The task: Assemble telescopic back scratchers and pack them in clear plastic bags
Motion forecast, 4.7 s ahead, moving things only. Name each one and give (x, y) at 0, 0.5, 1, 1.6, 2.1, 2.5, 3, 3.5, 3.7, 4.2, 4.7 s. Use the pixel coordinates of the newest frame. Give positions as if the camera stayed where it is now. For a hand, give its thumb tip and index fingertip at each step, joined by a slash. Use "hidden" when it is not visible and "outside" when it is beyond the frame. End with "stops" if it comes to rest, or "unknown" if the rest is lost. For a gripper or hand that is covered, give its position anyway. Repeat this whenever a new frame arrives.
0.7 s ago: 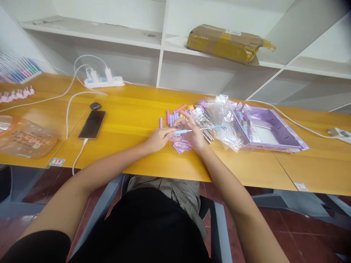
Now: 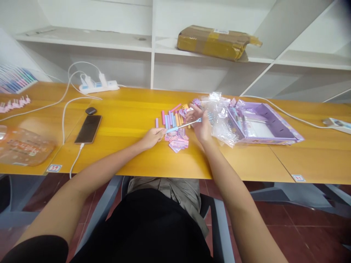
blue telescopic back scratcher: (186, 125) (184, 126) (184, 127) (182, 119) (184, 139) (180, 133) (181, 143) (183, 143) (171, 150) (160, 152) (160, 154)
left hand: (169, 128)/(163, 138) (168, 130)/(161, 138) (168, 130)/(161, 139) (165, 125)/(161, 133) (162, 141)/(162, 140) (115, 128)/(113, 131) (105, 134)/(104, 137) (113, 138)/(112, 141) (144, 149)/(143, 150) (149, 153)/(147, 155) (150, 154)/(147, 154)
right hand: (206, 109)/(186, 104) (197, 113)/(178, 108) (193, 115)/(174, 112) (195, 117)/(190, 110) (193, 139)/(188, 139) (245, 141)/(232, 139) (254, 152)/(249, 143) unknown

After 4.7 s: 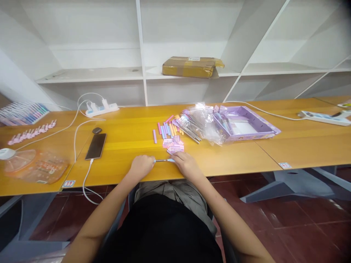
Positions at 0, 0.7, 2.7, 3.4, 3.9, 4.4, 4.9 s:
blue telescopic back scratcher: (161, 161) (173, 163) (165, 160) (176, 158) (167, 156) (163, 159) (163, 159)
right hand: (172, 161)/(168, 157) (243, 164)/(233, 161) (181, 159)/(174, 156) (237, 161)/(229, 158) (190, 157)/(181, 150) (177, 158)/(170, 154) (213, 128)/(219, 125)

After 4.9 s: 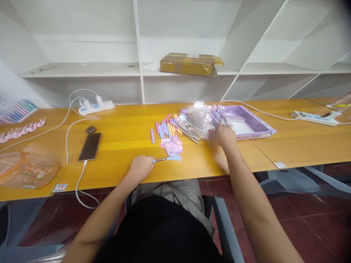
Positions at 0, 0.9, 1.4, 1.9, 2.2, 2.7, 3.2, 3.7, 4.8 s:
blue telescopic back scratcher: (161, 159) (160, 159) (157, 136) (160, 129) (161, 125) (181, 118) (163, 132) stops
clear plastic bag: hidden (204, 126) (204, 114) (151, 118) (160, 119) (151, 128) (134, 122) (138, 122) (139, 122)
left hand: (151, 161)/(150, 163) (151, 161)/(149, 164) (153, 145)/(155, 143) unknown
right hand: (211, 128)/(217, 124) (199, 133)/(202, 135) (208, 115)/(209, 118) (166, 124)/(166, 129) (162, 129)/(161, 132) (179, 118)/(178, 122) (165, 133)/(164, 139) (164, 135)/(161, 139) (165, 134)/(164, 139)

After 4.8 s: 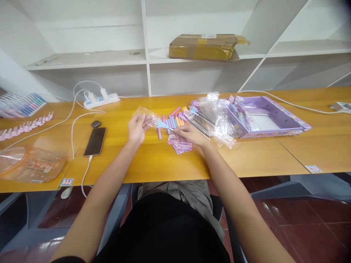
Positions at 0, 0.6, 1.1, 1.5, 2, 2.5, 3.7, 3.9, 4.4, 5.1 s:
blue telescopic back scratcher: (170, 129) (170, 129) (169, 129) (165, 127) (155, 123) (151, 119) (156, 118) (156, 115) (160, 120) (162, 121)
clear plastic bag: (144, 117) (145, 120) (148, 120) (147, 116) (145, 116) (149, 116) (152, 113) (153, 110) (160, 117) (161, 117)
left hand: (146, 111)/(144, 117) (148, 113)/(146, 117) (156, 117)/(151, 120) (153, 117)/(150, 120) (157, 119)/(154, 123) (164, 124)/(160, 125) (171, 135)/(165, 129) (170, 136)/(166, 128) (165, 135)/(165, 138) (163, 139)/(167, 137)
right hand: (172, 130)/(171, 136) (173, 130)/(170, 135) (170, 131)/(169, 134) (173, 130)/(169, 128) (173, 139)/(171, 131) (167, 142)/(167, 124) (167, 131)/(171, 129) (165, 132)/(168, 132) (164, 132)/(165, 141) (163, 133)/(167, 139)

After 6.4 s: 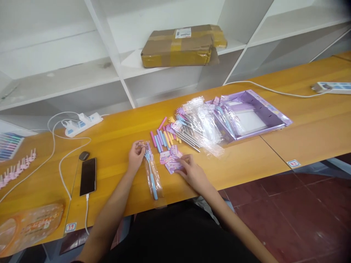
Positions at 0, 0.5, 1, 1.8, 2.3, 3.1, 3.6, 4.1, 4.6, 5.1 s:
pink and purple label card: (176, 164) (177, 160) (153, 137) (153, 138) (155, 136) (155, 136) (155, 139) (154, 141) stops
left hand: (146, 146)/(142, 142) (149, 139)/(149, 143) (148, 139)/(151, 142) (155, 143)/(153, 141) (154, 143)/(153, 140) (151, 139)/(152, 140) (155, 142)/(153, 140) stops
right hand: (177, 169)/(176, 159) (179, 154)/(181, 158) (157, 136)/(158, 138) (157, 137)/(156, 137) (159, 134)/(157, 135) (159, 134)/(158, 134) (158, 138)/(155, 138) (158, 143)/(154, 142) (159, 142)/(154, 141) (161, 147)/(151, 141)

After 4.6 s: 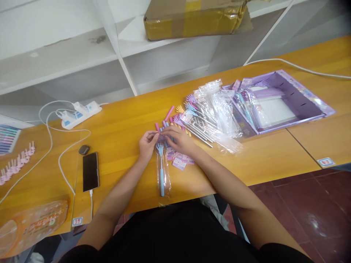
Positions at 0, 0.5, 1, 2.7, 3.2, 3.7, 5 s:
blue telescopic back scratcher: (161, 169) (160, 169) (159, 168) (188, 121) (223, 111) (245, 104) (246, 115)
clear plastic bag: (163, 168) (161, 168) (161, 168) (187, 114) (223, 107) (244, 104) (245, 113)
pink and purple label card: (162, 137) (160, 137) (159, 135) (184, 76) (215, 81) (231, 84) (228, 91)
purple handle grip: hidden hidden hidden (160, 145) (160, 145) (160, 145) (158, 136)
left hand: (159, 133)/(156, 133) (159, 133)/(159, 134) (163, 135)/(161, 135) (138, 130)/(144, 131) (145, 131)/(148, 132) (150, 133)/(151, 134) (159, 140)/(159, 137)
right hand: (165, 136)/(159, 135) (168, 141)/(156, 136) (168, 138)/(159, 129) (186, 120)/(188, 125) unknown

